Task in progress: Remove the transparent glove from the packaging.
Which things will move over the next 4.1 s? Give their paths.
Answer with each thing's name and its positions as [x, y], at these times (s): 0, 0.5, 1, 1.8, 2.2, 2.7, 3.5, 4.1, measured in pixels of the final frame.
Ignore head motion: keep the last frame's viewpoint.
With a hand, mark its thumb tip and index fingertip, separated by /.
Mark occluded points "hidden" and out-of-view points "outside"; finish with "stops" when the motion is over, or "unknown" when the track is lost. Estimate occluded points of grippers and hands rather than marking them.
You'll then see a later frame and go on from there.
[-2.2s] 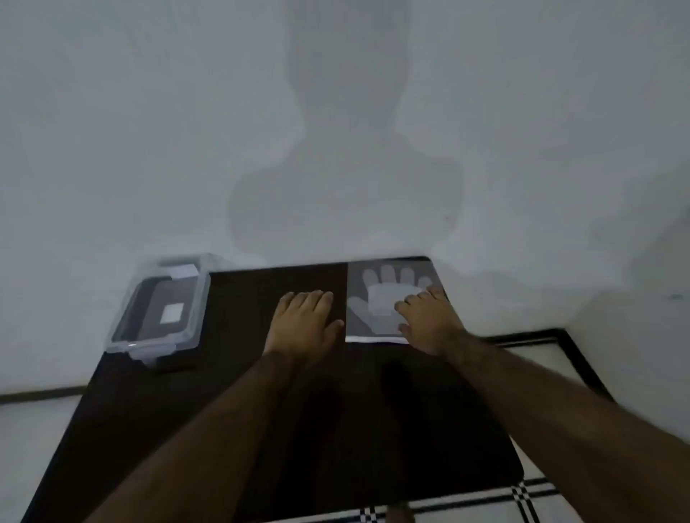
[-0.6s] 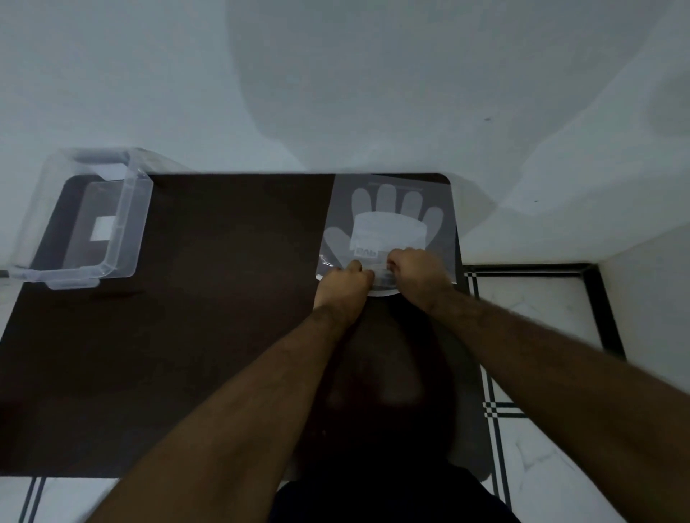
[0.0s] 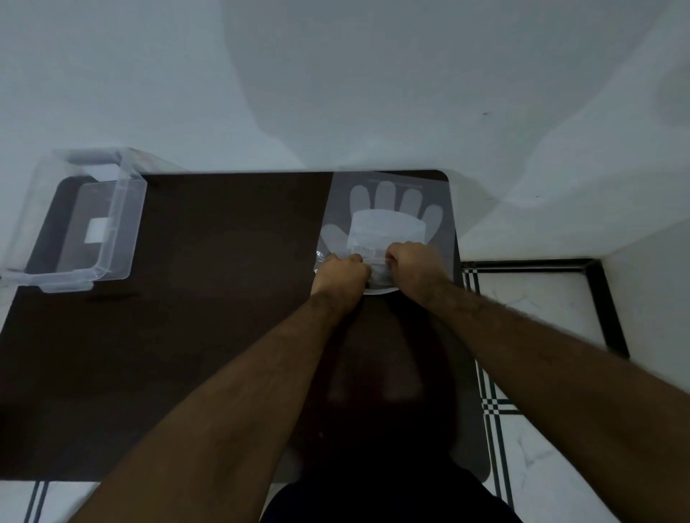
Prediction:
transparent plastic glove: [381, 235] [381, 234] [379, 236] [378, 318] [380, 362] [370, 356] stops
left hand: [360, 275]/[361, 275] [365, 277]/[365, 266] [363, 282]/[366, 269] [350, 386]/[353, 365] [350, 427]/[355, 402] [332, 442]/[338, 425] [294, 422]/[301, 417] [316, 419]/[320, 415]
right hand: [391, 260]/[391, 268] [389, 258]/[391, 267] [377, 244]/[380, 231] [376, 252]/[381, 230] [374, 270]/[379, 256] [350, 400]/[364, 393] [320, 426]/[333, 420] [335, 410]/[337, 413]

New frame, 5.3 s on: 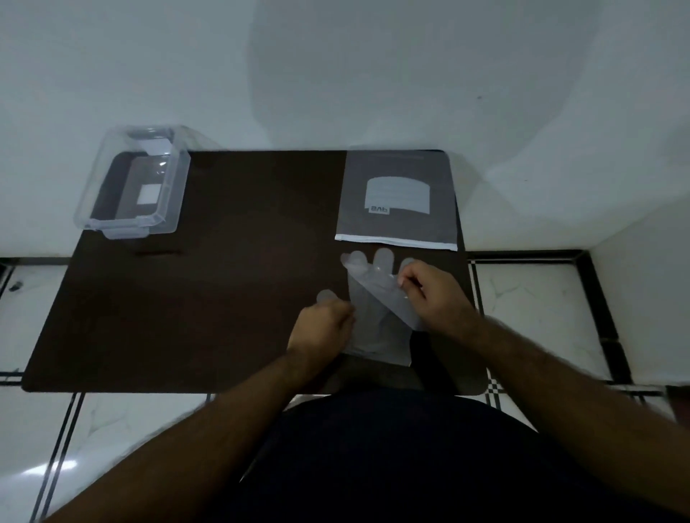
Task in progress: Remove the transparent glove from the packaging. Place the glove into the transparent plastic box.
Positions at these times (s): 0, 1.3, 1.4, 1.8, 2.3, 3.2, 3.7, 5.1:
transparent plastic glove: [379, 293] [180, 194] [149, 183] [95, 131] [41, 70] [134, 157] [143, 180] [153, 187]
left hand: [353, 315]/[354, 315] [138, 163]/[132, 164] [102, 150]/[99, 152] [56, 107]/[51, 111] outside [103, 181]/[109, 181] [108, 199]/[114, 195] [140, 172]/[156, 158]
right hand: [400, 285]/[399, 285] [195, 158]/[191, 149] [162, 145]/[162, 140] [104, 91]/[102, 91] [61, 52]/[64, 52] [151, 192]/[153, 192] [159, 213]/[159, 208] [140, 207]/[152, 198]

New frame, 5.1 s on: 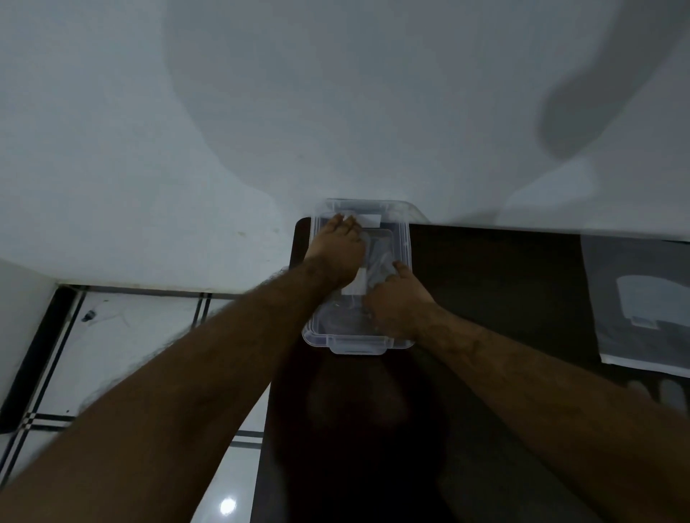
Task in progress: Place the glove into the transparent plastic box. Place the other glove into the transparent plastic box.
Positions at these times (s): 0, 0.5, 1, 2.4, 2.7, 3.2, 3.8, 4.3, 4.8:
transparent plastic glove: [367, 275] [366, 273] [356, 272] [354, 276] [355, 278] [362, 289] stops
transparent plastic glove: [666, 397] [666, 397] [666, 397] [666, 397] [666, 397] [666, 397] [666, 397] [589, 440] [529, 414]
left hand: [351, 255]/[361, 234] [352, 271]/[358, 247] [337, 287]/[340, 267] [319, 286]/[315, 283] [324, 291]/[317, 289] [479, 406]/[475, 420] outside outside [619, 521]/[638, 522]
right hand: [370, 309]/[371, 291] [359, 305]/[360, 287] [364, 310]/[367, 293] [367, 320]/[360, 301] [372, 321]/[359, 304] [528, 434]/[505, 406] outside outside outside

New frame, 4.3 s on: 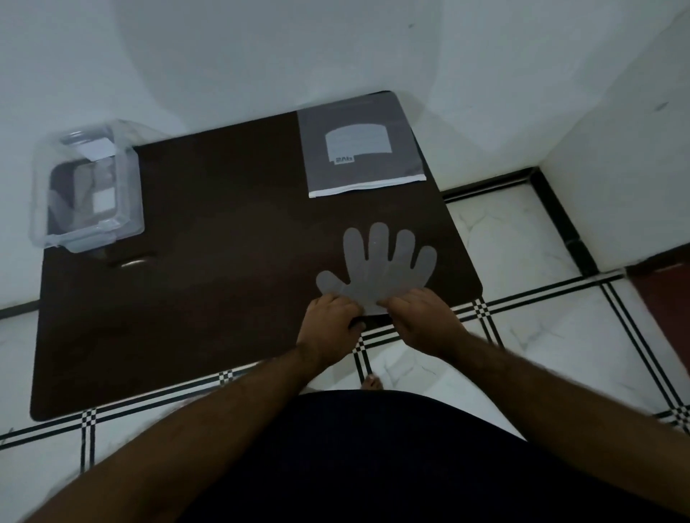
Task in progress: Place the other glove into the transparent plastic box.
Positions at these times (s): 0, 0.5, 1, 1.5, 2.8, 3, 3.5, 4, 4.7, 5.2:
transparent plastic glove: [377, 275] [298, 268] [128, 235] [79, 170] [96, 170] [107, 182] [114, 199] [106, 196] [126, 195] [115, 197]
left hand: [363, 321]/[364, 316] [232, 270]/[238, 264] [1, 208]/[12, 214] outside [49, 199]/[42, 204] [56, 202]/[49, 210] [77, 230]/[78, 220] [67, 197]/[80, 204] [104, 178]/[114, 163] [84, 202]/[90, 200]
right hand: [390, 313]/[380, 303] [284, 247]/[277, 245] [58, 187]/[52, 185] [18, 112]/[14, 107] [88, 177]/[98, 181] [108, 193]/[110, 195] [116, 221]/[116, 217] [105, 218]/[115, 217] [106, 218]/[117, 215] [110, 216]/[113, 200]

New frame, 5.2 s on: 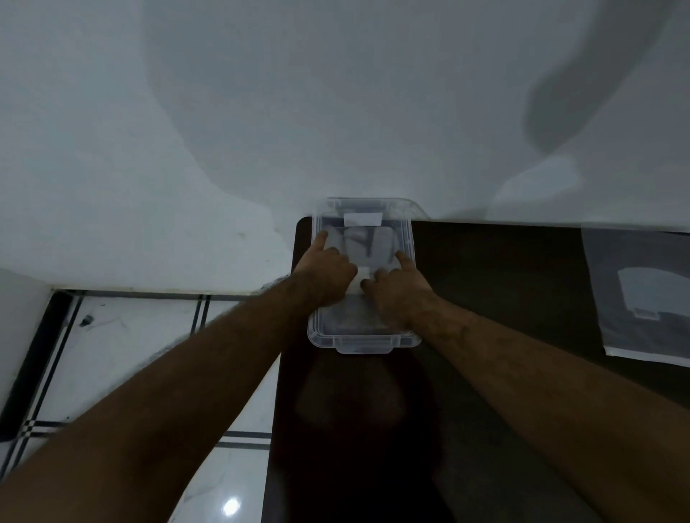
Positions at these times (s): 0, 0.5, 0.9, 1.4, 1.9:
left hand: [343, 281]/[340, 275] [329, 292]/[326, 288] [339, 272]/[343, 270] [355, 261]/[361, 242] [330, 286]/[344, 272]
right hand: [372, 309]/[367, 284] [375, 308]/[369, 297] [373, 313]/[371, 306] [371, 318]/[373, 313] [396, 297]/[381, 292]

